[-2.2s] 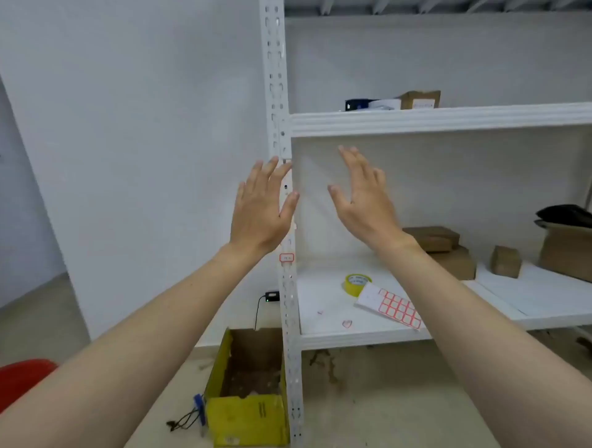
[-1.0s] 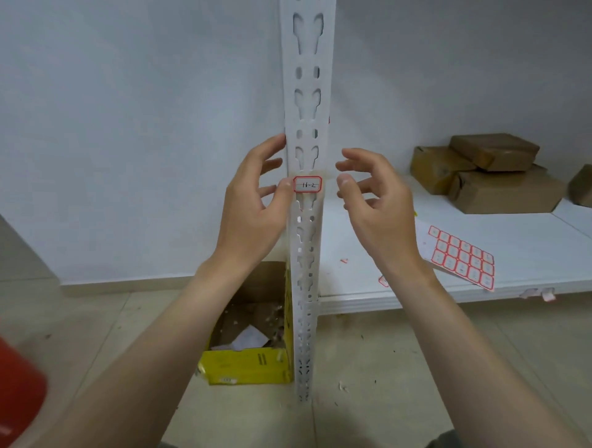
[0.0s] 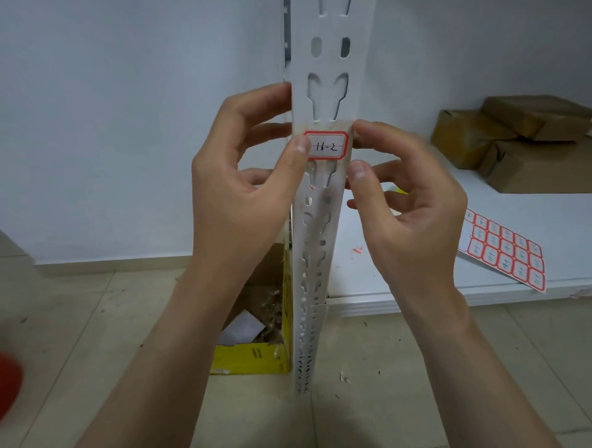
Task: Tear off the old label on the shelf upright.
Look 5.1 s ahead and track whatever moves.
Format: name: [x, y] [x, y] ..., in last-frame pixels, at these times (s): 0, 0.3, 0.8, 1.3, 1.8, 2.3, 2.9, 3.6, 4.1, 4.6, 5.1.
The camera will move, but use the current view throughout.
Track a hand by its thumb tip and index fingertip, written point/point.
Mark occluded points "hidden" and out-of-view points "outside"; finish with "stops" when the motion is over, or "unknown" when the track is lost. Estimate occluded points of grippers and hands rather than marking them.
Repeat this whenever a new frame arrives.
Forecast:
left hand: [295, 128]/[278, 89] [293, 133]/[282, 99] stops
right hand: [360, 158]/[363, 123] [359, 161]/[357, 126] [356, 162]/[351, 130] [356, 160]/[349, 136] [356, 160]/[351, 127] [356, 158]/[349, 135] [359, 159]/[352, 134] [363, 159]/[357, 125] [363, 158]/[354, 130] [360, 159]/[346, 150] [362, 157]/[353, 130]

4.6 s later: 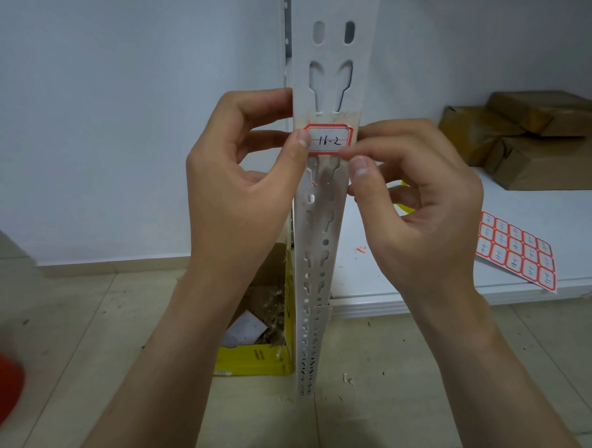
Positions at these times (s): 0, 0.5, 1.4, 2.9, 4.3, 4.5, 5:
right hand: [364, 154]/[349, 144] [366, 151]/[356, 123] [367, 152]/[353, 134] [368, 153]/[355, 131] [369, 163]/[355, 151] [371, 162]/[361, 131] [371, 162]/[351, 142]

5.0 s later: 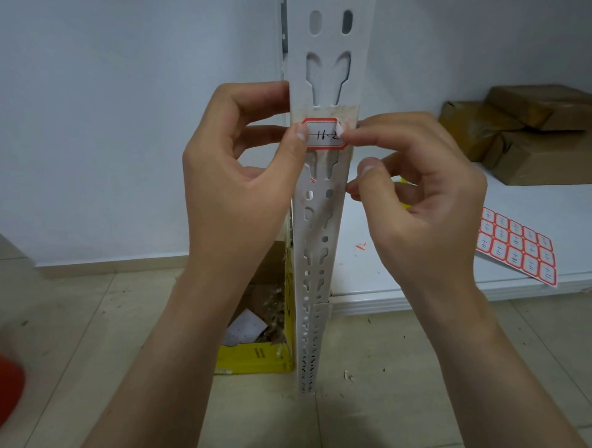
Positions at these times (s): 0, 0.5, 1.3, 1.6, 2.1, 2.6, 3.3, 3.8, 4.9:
right hand: [371, 157]/[350, 136] [343, 125]/[365, 118] [344, 123]/[355, 120] [354, 125]/[357, 122] [351, 126]/[350, 132] [351, 128]/[350, 134] [353, 126]/[349, 136] [346, 130]/[344, 138] [342, 135]/[341, 141]

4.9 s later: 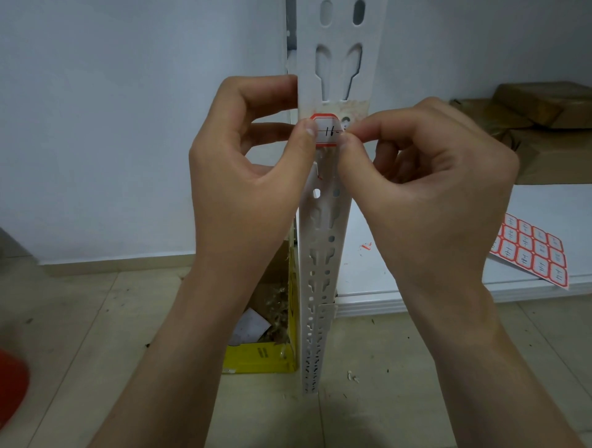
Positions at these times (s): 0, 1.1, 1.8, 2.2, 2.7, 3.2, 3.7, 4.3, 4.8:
red-bordered label marked 16-2: [329, 129] [326, 129] [322, 128] [320, 128] [319, 127] [317, 128] [314, 129] [313, 132] [315, 141]
left hand: [310, 111]/[293, 81] [309, 113]/[290, 83] [310, 116]/[294, 86] [309, 114]/[291, 83] [308, 114]/[293, 83] [307, 113]/[291, 83] [303, 114]/[291, 83] [296, 121]/[291, 90] [290, 122]/[287, 89]
right hand: [352, 131]/[351, 138] [346, 138]/[345, 149] [337, 135]/[335, 147] [335, 139]/[334, 149] [333, 138]/[332, 148] [330, 141]/[329, 150] [326, 144]/[328, 155] [327, 149]/[329, 161] [327, 156]/[333, 166]

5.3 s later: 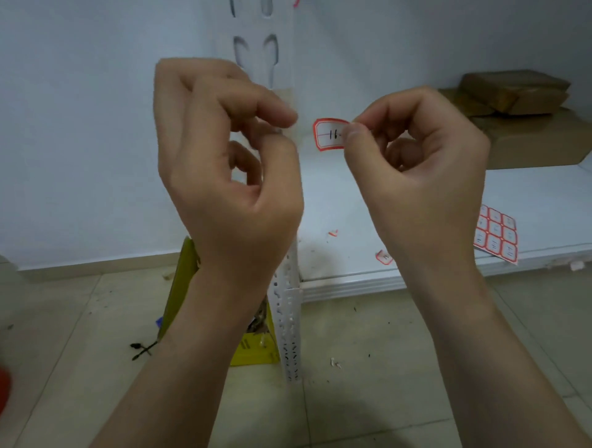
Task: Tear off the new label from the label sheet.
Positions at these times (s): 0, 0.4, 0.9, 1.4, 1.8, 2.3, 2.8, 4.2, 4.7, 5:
red-bordered label marked 16-2: [333, 134] [455, 204] [433, 257] [417, 254] [416, 261] [420, 259] stops
left hand: [253, 129]/[279, 110] [421, 190]/[444, 193] [428, 223]/[453, 224] [417, 212]/[442, 212] [428, 208]/[448, 206] [331, 159]/[329, 144] [237, 126]/[226, 94] [229, 98]/[231, 94] [194, 92]/[241, 104] [215, 98]/[237, 105]
right hand: [352, 126]/[361, 136] [450, 192]/[460, 196] [423, 251]/[440, 248] [409, 254]/[423, 250] [409, 243]/[427, 224] [366, 151]/[362, 136] [275, 115]/[290, 98] [290, 112]/[266, 98] [253, 98]/[262, 105] [268, 98]/[266, 97]

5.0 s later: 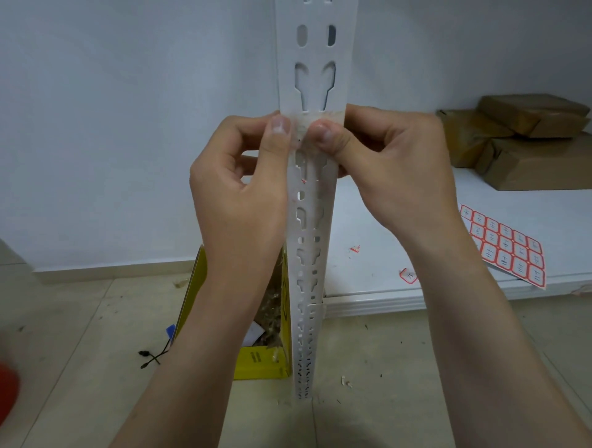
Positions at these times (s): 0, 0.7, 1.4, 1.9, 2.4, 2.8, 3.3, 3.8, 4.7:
sheet of red-bordered labels: [492, 241] [492, 241] [492, 241] [491, 233] [500, 214] [466, 216] [458, 215] [467, 214] [473, 209]
left hand: [269, 117]/[288, 124] [345, 159]/[323, 138] [437, 223]/[421, 207] [443, 213]/[425, 196] [469, 200]/[467, 201] [423, 193]/[432, 190] [436, 197]/[444, 194] [446, 197]/[452, 188] [456, 198]/[462, 186]
right hand: [317, 119]/[312, 117] [394, 182]/[391, 204] [516, 250]/[494, 242] [497, 258]/[484, 250] [520, 223]/[513, 213] [473, 205]/[482, 184] [460, 204]/[459, 182] [473, 196]/[480, 187] [480, 197]/[484, 189]

